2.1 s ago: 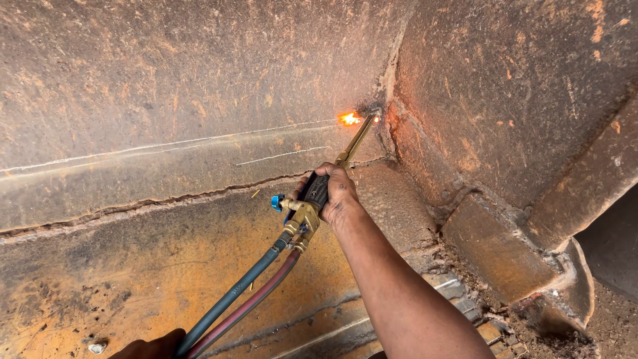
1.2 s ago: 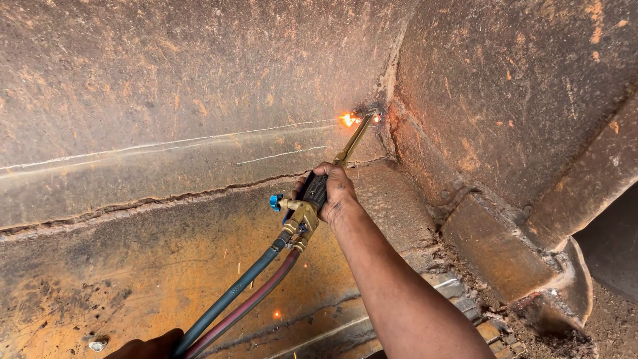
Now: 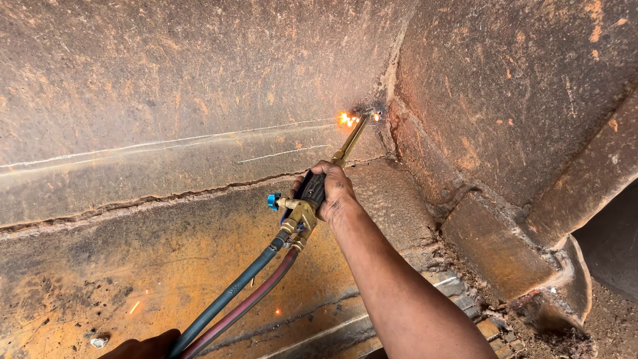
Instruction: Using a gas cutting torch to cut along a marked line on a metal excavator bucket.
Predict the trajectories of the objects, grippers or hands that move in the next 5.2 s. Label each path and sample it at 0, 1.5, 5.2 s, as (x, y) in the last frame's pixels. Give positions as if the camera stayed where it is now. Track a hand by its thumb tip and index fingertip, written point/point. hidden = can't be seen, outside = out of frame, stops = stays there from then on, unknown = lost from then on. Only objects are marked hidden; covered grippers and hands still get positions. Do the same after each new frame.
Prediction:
brass gas cutting torch with hoses: (314, 188) (315, 188) (341, 193)

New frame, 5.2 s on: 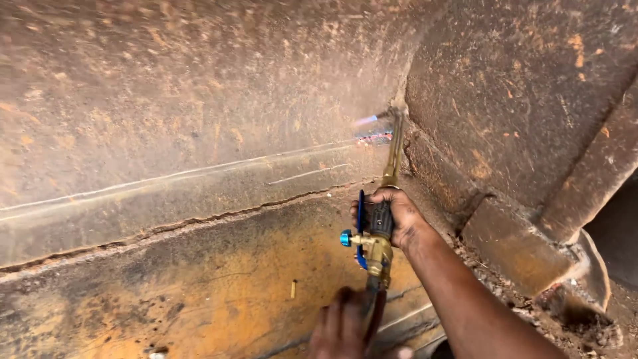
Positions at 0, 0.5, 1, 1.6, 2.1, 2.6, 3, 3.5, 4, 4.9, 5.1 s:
brass gas cutting torch with hoses: (382, 216) (385, 212) (377, 212) (373, 211) stops

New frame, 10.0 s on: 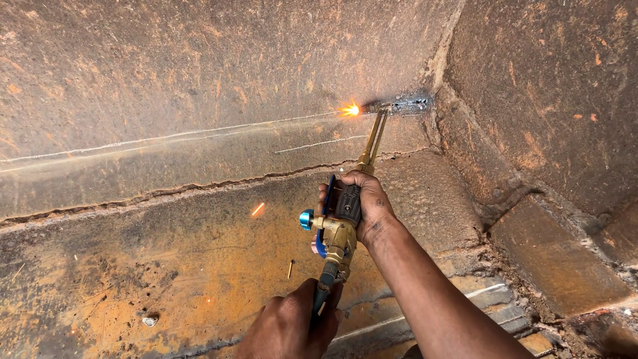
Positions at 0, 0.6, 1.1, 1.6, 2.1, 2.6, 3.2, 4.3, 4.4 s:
left hand: (332, 314)/(330, 292) (328, 315)/(325, 291) (330, 315)/(327, 289) (328, 315)/(325, 290) (326, 314)/(326, 288) (326, 314)/(324, 289) (325, 316)/(322, 290) (322, 314)/(316, 293) (322, 314)/(317, 292)

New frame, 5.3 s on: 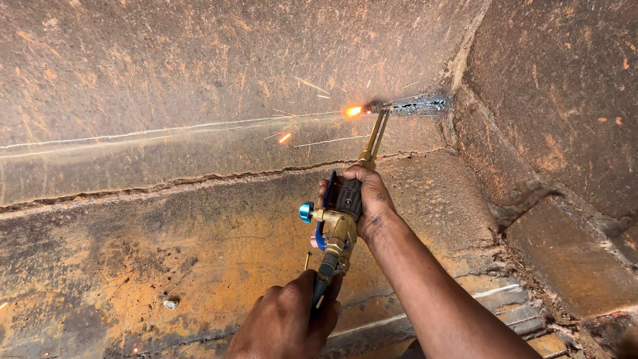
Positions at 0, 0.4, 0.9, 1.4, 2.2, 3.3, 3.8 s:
brass gas cutting torch with hoses: (349, 194) (348, 195) (347, 194) (346, 194) (343, 194) (338, 195) (336, 194)
left hand: (331, 306)/(324, 285) (331, 306)/(326, 284) (328, 308)/(324, 284) (327, 307)/(323, 285) (322, 307)/(318, 287) (317, 308)/(309, 290) (315, 307)/(306, 296)
right hand: (346, 172)/(336, 174) (346, 172)/(334, 174) (344, 172)/(332, 174) (343, 172)/(329, 175) (339, 171)/(327, 176) (336, 172)/(321, 176) (334, 172)/(321, 175)

